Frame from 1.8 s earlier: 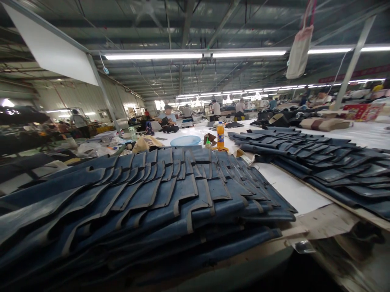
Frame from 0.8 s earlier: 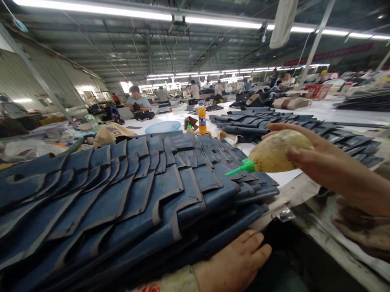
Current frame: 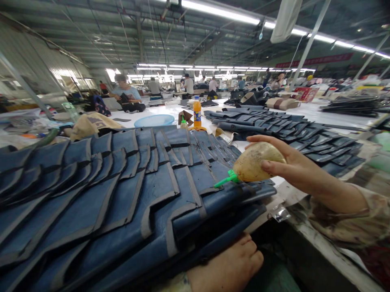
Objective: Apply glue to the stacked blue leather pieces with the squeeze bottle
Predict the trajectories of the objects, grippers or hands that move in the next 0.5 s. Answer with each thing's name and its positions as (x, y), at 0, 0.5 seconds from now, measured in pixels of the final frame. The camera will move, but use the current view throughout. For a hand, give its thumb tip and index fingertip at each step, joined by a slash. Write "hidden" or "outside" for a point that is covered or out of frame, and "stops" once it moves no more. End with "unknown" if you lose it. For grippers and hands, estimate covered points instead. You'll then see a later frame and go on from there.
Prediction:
yellowish glue squeeze bottle with green nozzle: (257, 162) (237, 152)
right hand: (256, 162)/(247, 141) (237, 150)/(232, 136)

